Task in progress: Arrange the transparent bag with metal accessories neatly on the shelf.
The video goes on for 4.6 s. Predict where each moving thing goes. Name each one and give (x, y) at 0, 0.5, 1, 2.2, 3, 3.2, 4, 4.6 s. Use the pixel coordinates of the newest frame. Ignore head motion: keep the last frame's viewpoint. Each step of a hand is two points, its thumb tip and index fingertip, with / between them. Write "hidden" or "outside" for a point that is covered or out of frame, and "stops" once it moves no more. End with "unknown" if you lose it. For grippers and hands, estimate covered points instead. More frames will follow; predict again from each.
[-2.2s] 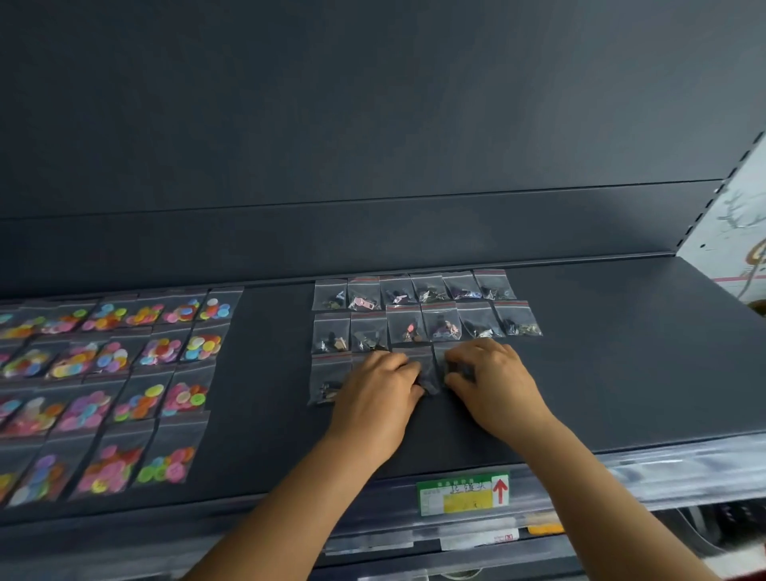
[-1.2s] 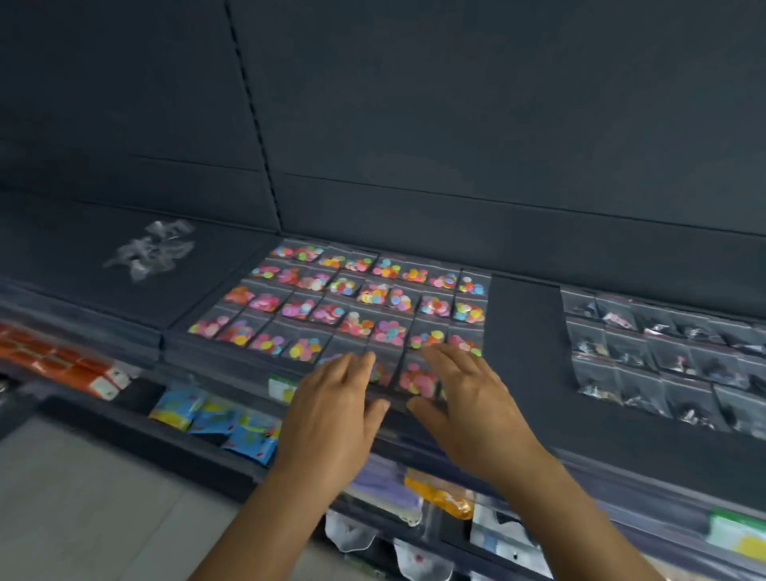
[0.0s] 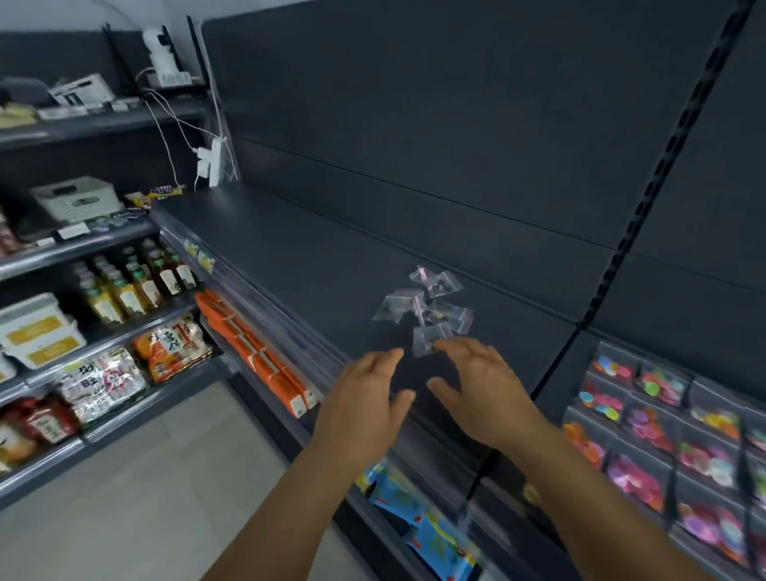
clear zip bag of metal accessories: (430, 339) (430, 339) (407, 322) (722, 510) hidden hidden hidden hidden
clear zip bag of dark metal accessories: (450, 317) (450, 312) (439, 312) outside hidden hidden hidden hidden
left hand: (412, 380)/(399, 334) (432, 332)/(423, 316) (402, 324)/(406, 325) (742, 488)/(759, 501) unknown
right hand: (426, 376)/(433, 336) (463, 322)/(460, 301) (450, 320)/(454, 314) outside unknown

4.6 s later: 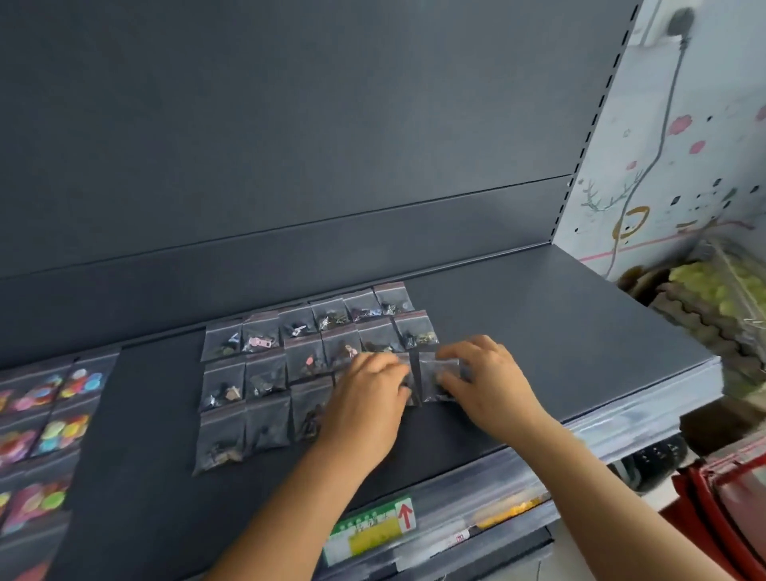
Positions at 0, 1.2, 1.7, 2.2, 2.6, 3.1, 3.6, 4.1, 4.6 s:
left hand: (406, 380)/(410, 354) (324, 427)/(300, 376) outside unknown
right hand: (442, 372)/(437, 352) (348, 420)/(342, 369) outside unknown

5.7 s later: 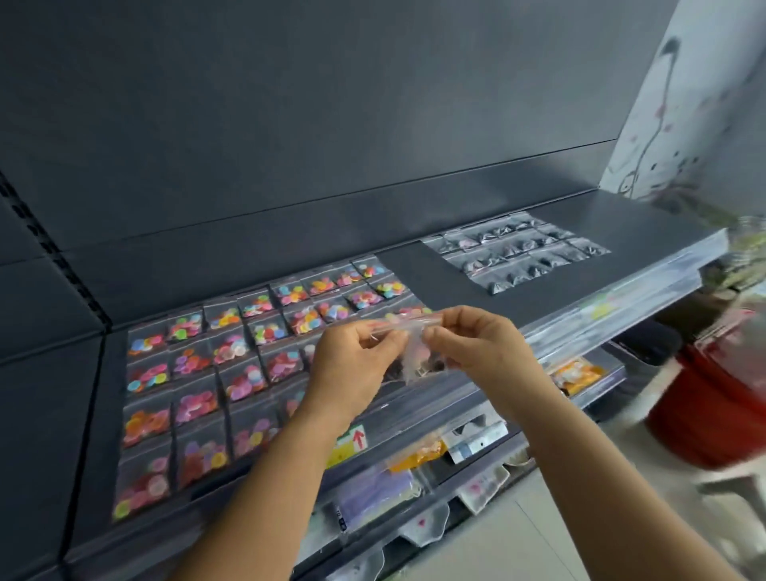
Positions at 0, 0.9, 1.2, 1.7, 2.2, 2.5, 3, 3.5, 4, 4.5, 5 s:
clear zip bag of silver metal parts: (399, 351) (545, 274) (525, 284) (523, 298) stops
clear zip bag of brass metal parts: (421, 351) (561, 284) (554, 276) (539, 297) (541, 297) (544, 295) stops
left hand: (404, 329)/(410, 338) (554, 266)/(561, 267) (523, 272)/(528, 274) (519, 284)/(501, 269) (532, 301)/(517, 287) (536, 296)/(514, 281) (493, 359)/(452, 326) (314, 579)/(245, 544) outside outside outside
right hand: (419, 332)/(422, 336) (568, 267)/(563, 274) (558, 261)/(560, 272) (541, 278)/(532, 264) (544, 296)/(532, 294) (547, 293)/(533, 289) (506, 347)/(474, 314) (329, 552)/(279, 503) outside outside outside

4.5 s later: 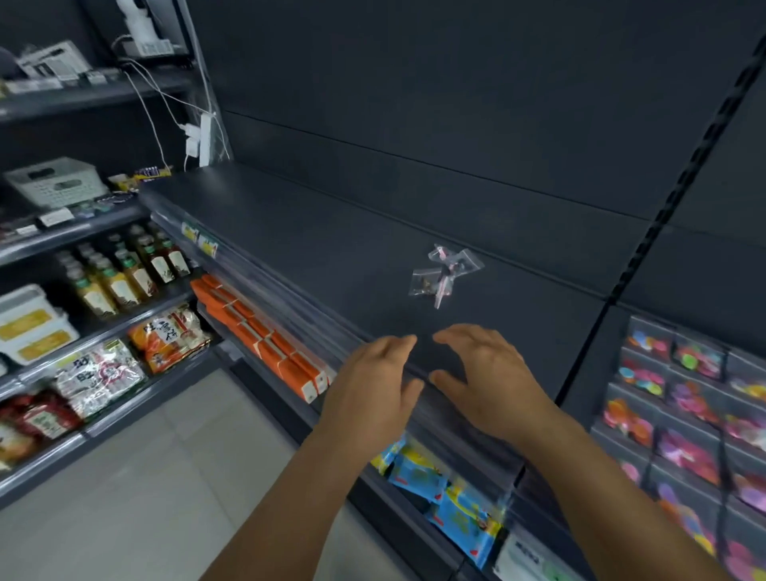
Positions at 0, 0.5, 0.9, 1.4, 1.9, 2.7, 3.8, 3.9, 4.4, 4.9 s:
clear zip bag of gold metal pieces: (424, 281) (424, 281) (433, 305) (442, 299) (518, 330) outside hidden hidden hidden hidden
clear zip bag of mixed metal pieces: (443, 289) (442, 292) (459, 292) (469, 289) (537, 331) outside hidden hidden hidden hidden
left hand: (421, 369)/(413, 319) (421, 297)/(425, 267) (430, 291)/(428, 282) (444, 295)/(444, 282) (541, 300)/(538, 315) outside unknown
right hand: (428, 368)/(431, 326) (460, 299)/(434, 271) (463, 279)/(461, 286) (486, 275)/(472, 279) (562, 313)/(538, 317) outside unknown

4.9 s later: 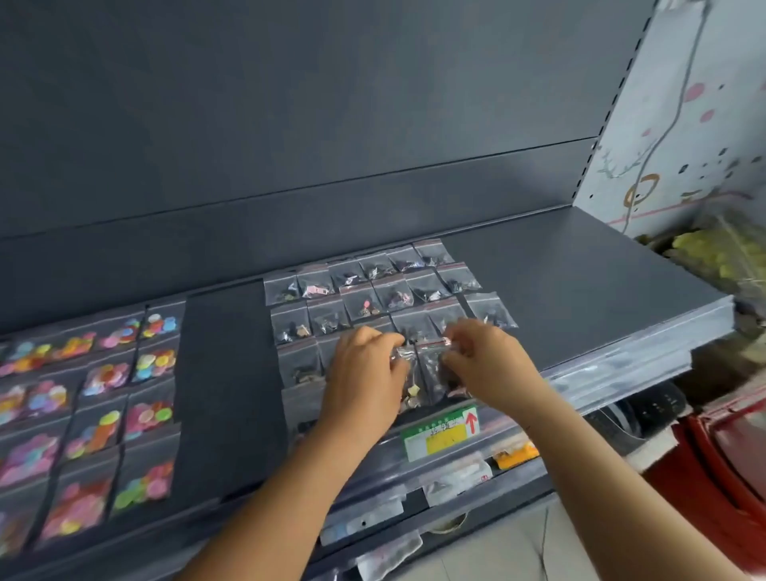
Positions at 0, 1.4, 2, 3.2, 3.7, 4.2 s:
left hand: (406, 352)/(405, 331) (289, 441)/(257, 386) outside outside outside outside
right hand: (450, 352)/(446, 344) (311, 434)/(299, 374) outside outside outside outside

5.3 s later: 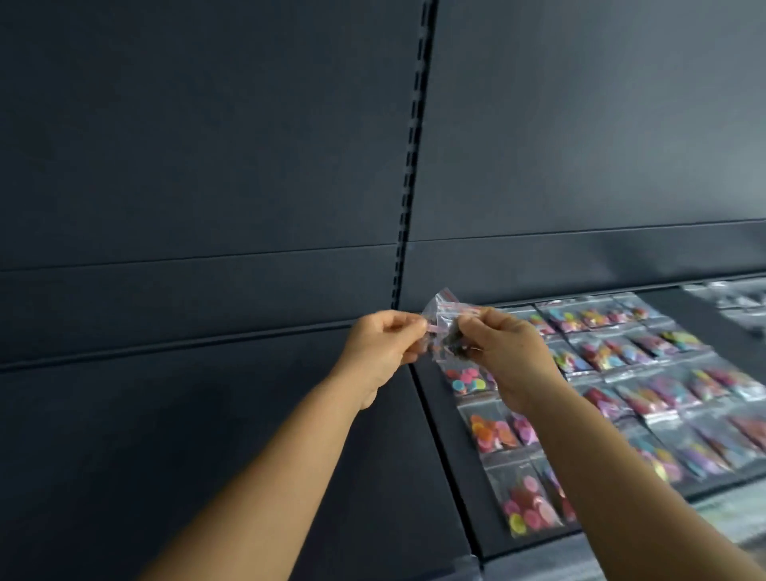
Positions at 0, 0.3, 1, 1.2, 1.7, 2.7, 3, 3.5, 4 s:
clear zip bag with pink metal pieces: (431, 332) (577, 359) outside outside outside outside outside outside outside
clear zip bag of dark metal pieces: (452, 328) (618, 344) outside outside outside outside outside outside outside
left hand: (424, 322)/(426, 325) (575, 340)/(575, 340) outside outside outside outside outside outside outside
right hand: (458, 318)/(451, 331) (618, 335)/(620, 349) outside outside outside outside outside outside outside

